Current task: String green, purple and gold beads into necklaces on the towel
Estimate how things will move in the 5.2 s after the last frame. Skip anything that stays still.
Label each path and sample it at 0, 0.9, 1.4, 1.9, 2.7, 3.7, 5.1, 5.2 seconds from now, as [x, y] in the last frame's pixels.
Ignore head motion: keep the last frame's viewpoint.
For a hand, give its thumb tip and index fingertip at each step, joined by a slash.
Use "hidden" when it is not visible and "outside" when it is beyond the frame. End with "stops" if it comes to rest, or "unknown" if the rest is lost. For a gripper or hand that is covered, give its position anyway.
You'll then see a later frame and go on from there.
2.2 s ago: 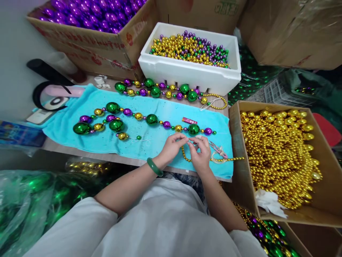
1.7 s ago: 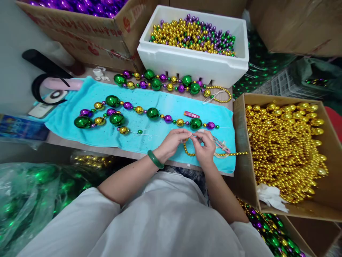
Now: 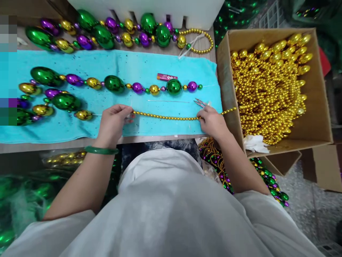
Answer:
strand of small gold beads: [179, 119] [184, 118] [168, 118] [150, 119] [173, 121] [152, 118] [167, 118] [163, 116]
left hand: [134, 107]/[131, 111] [194, 115]/[196, 118] [202, 114]/[203, 119] [187, 107]/[187, 115] [187, 109]/[187, 116] [189, 111]/[188, 119] [115, 119]/[118, 121] [114, 119]/[117, 121]
right hand: [201, 119]/[197, 119] [202, 119]/[200, 120] [219, 105]/[218, 106] [211, 106]/[215, 97] [203, 106]/[204, 107] [199, 116]/[194, 106] [198, 113]/[199, 115] [197, 114]/[199, 115]

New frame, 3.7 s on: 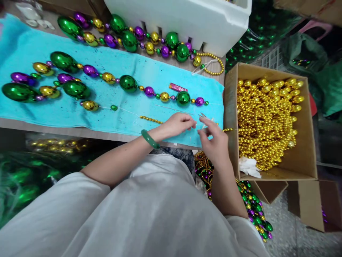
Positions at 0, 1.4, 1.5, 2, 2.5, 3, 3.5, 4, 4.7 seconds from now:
strand of small gold beads: [159, 122] [172, 125] [168, 122] [173, 122] [169, 120] [173, 121] stops
left hand: [196, 123]/[193, 130] [122, 114]/[124, 117] [121, 114]/[123, 117] [122, 114]/[125, 114] [132, 117]/[134, 115] [136, 118]/[139, 112] [132, 118]/[135, 114] [144, 119]/[147, 118] [149, 120]/[151, 119]
right hand: [204, 130]/[201, 120] [202, 127]/[202, 128] stops

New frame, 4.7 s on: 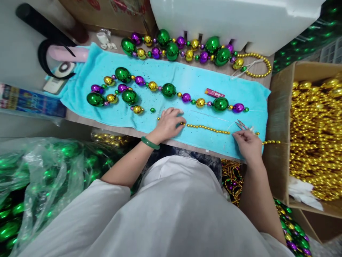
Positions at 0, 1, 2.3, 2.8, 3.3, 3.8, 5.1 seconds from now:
strand of small gold beads: [207, 128] [208, 129] [209, 129] [210, 130] [205, 130] [194, 127] [193, 126]
left hand: [183, 125]/[184, 124] [186, 127]/[188, 121] [201, 130]/[202, 125] [200, 131]/[202, 127] [207, 131]/[207, 129] [218, 133]/[218, 132] [193, 123]/[191, 125]
right hand: [234, 134]/[234, 136] [234, 135]/[233, 136] [233, 135]/[232, 136] [233, 135]/[232, 136] [233, 136]/[231, 136] [233, 136]/[231, 136] [229, 139]/[226, 138]

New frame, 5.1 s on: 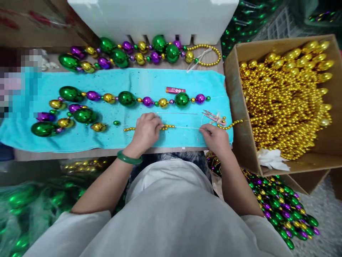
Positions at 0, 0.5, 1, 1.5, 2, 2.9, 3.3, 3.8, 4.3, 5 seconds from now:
strand of small gold beads: [163, 127] [157, 127] [146, 127] [154, 126] [141, 127] [155, 128] [138, 128] [148, 128] [138, 128] [148, 127]
small thread snips with loop handle: [213, 117] [213, 117] [213, 117] [213, 117] [213, 117] [213, 117] [213, 117] [217, 115] [273, 99] [208, 110]
left hand: [161, 124]/[162, 126] [187, 132]/[191, 129] [178, 122]/[180, 110] [199, 121]/[208, 114] [233, 116]/[230, 118] [194, 121]/[193, 124] [190, 119]/[188, 123] [184, 116]/[184, 118] [182, 116]/[182, 117] [192, 118]/[193, 120]
right hand: [201, 130]/[199, 130] [189, 133]/[186, 128] [218, 128]/[218, 123] [219, 130]/[217, 127] [236, 119]/[235, 115] outside [230, 119]/[229, 118] [215, 113]/[218, 114] [258, 100]/[266, 97] [198, 109]/[200, 112]

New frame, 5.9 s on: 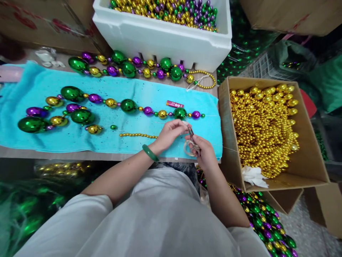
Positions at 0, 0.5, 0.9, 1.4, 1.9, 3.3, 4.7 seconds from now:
strand of small gold beads: [149, 136] [149, 136] [148, 135] [147, 136] [147, 135] [147, 135] [160, 137]
small thread snips with loop handle: [193, 140] [194, 139] [195, 140] [193, 140] [195, 141] [202, 131] [213, 127]
left hand: [189, 127]/[186, 130] [188, 130]/[186, 134] [187, 131]/[186, 135] [187, 133]/[185, 137] [187, 132]/[188, 136] [184, 127]/[184, 129] [178, 126]/[176, 127]
right hand: [193, 134]/[186, 137] [192, 136]/[186, 140] [193, 137]/[187, 141] [191, 137]/[187, 140] [192, 137]/[188, 140] [203, 137]/[202, 140] unknown

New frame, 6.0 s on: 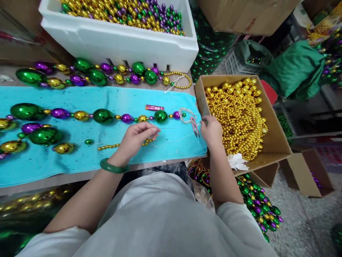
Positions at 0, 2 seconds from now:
strand of small gold beads: [136, 145] [114, 149]
small thread snips with loop handle: [193, 125] [164, 131]
right hand: [200, 122]/[200, 119] [152, 118]/[155, 121]

